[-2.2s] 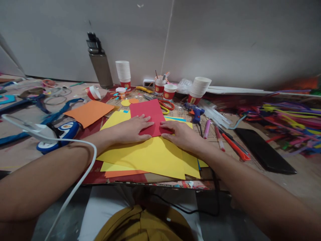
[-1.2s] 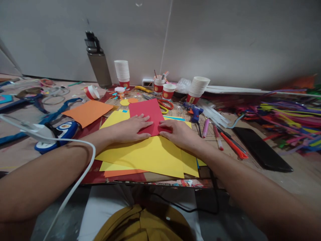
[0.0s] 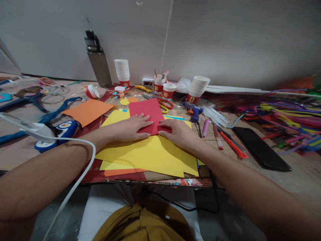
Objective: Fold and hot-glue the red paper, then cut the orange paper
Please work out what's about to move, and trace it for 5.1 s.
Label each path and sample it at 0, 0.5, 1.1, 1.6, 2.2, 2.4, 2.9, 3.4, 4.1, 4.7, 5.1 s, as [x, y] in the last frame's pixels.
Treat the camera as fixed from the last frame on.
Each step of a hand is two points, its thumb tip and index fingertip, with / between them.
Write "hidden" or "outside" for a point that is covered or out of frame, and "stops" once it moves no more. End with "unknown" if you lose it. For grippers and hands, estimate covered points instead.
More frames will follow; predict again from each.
right hand: [159, 131]/[157, 126] [159, 131]/[157, 126] [159, 130]/[157, 127] [160, 132]/[157, 127] [169, 131]/[163, 127] [169, 131]/[163, 128] [168, 131]/[163, 128] [168, 130]/[163, 128] [167, 129]/[163, 128] [164, 131]/[162, 128] [164, 130]/[161, 129]

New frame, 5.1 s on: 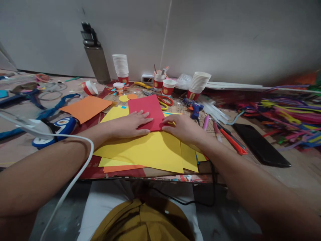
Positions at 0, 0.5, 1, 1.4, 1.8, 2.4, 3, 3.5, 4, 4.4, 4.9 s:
right hand: [163, 127]/[161, 126] [162, 127]/[160, 125] [162, 127]/[160, 127] [162, 127]/[159, 127] [161, 127]/[158, 127] [161, 128]/[158, 127] [160, 128]/[158, 127] [158, 129]/[156, 126] stops

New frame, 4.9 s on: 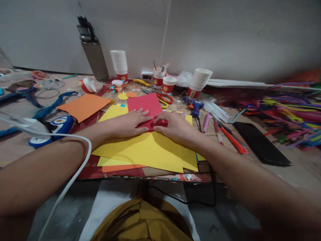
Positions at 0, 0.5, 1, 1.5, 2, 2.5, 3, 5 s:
left hand: [150, 130]/[153, 120] [150, 129]/[154, 119] [150, 129]/[154, 120] [149, 130]/[154, 122] [146, 131]/[153, 121] [147, 130]/[147, 130] [145, 126]/[143, 128] [149, 122]/[145, 124]

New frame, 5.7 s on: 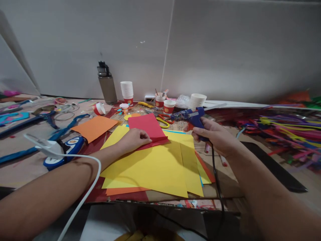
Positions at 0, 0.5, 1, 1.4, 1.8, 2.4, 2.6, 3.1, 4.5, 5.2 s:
blue hot glue gun: [193, 116] [180, 133] [183, 133] [176, 134] [183, 133] [185, 134] [185, 132] [185, 134] [166, 137] [166, 135]
left hand: [152, 141]/[149, 142] [151, 140]/[149, 143] [152, 141]/[150, 143] [152, 141]/[149, 143] [151, 141]/[149, 143] [152, 141]/[149, 143] [151, 141]/[149, 143] [146, 143]/[147, 142] [143, 143]/[142, 145] [139, 143]/[136, 145]
right hand: [192, 129]/[191, 126] [181, 142]/[179, 139] [185, 142]/[186, 141] [179, 144]/[180, 142] [187, 142]/[188, 140] [187, 143]/[187, 141] [189, 141]/[189, 139] [188, 143]/[187, 141] [172, 146]/[173, 145] [171, 144]/[173, 143]

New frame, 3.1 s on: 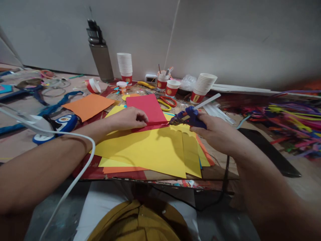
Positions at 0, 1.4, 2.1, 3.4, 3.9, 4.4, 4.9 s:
blue hot glue gun: [190, 116] [169, 119] [170, 116] [160, 120] [161, 119] [168, 117] [148, 119]
left hand: [146, 125]/[146, 124] [142, 125]/[142, 127] [138, 124]/[135, 126] [135, 124]/[134, 125] stops
right hand: [192, 127]/[191, 124] [174, 129]/[175, 128] [173, 126]/[176, 126] [165, 131]/[166, 128] [164, 129]/[166, 128] [168, 126]/[171, 129] [151, 129]/[154, 129]

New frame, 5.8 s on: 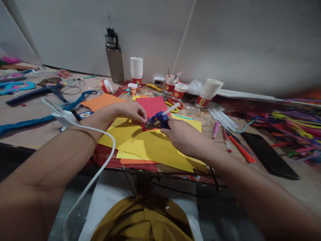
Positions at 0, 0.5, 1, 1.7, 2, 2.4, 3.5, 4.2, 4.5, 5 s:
blue hot glue gun: [159, 120] [168, 119] [157, 119] [174, 119] [167, 120] [180, 119] [193, 117] [201, 119] [213, 113] [208, 109]
left hand: [145, 123]/[143, 125] [145, 123]/[143, 124] [145, 123]/[143, 124] [145, 123]/[143, 124] [145, 123]/[143, 125] [145, 123]/[143, 125] [145, 124]/[143, 125] [148, 122]/[143, 126] [150, 125]/[142, 125] [151, 128]/[142, 125]
right hand: [162, 129]/[164, 129] [170, 128]/[173, 130] [159, 128]/[162, 128] [175, 127]/[178, 128] [168, 129]/[171, 130] [179, 127]/[184, 130] [193, 125]/[196, 127] [200, 127]/[200, 129] [210, 119]/[212, 121] [205, 109]/[204, 109]

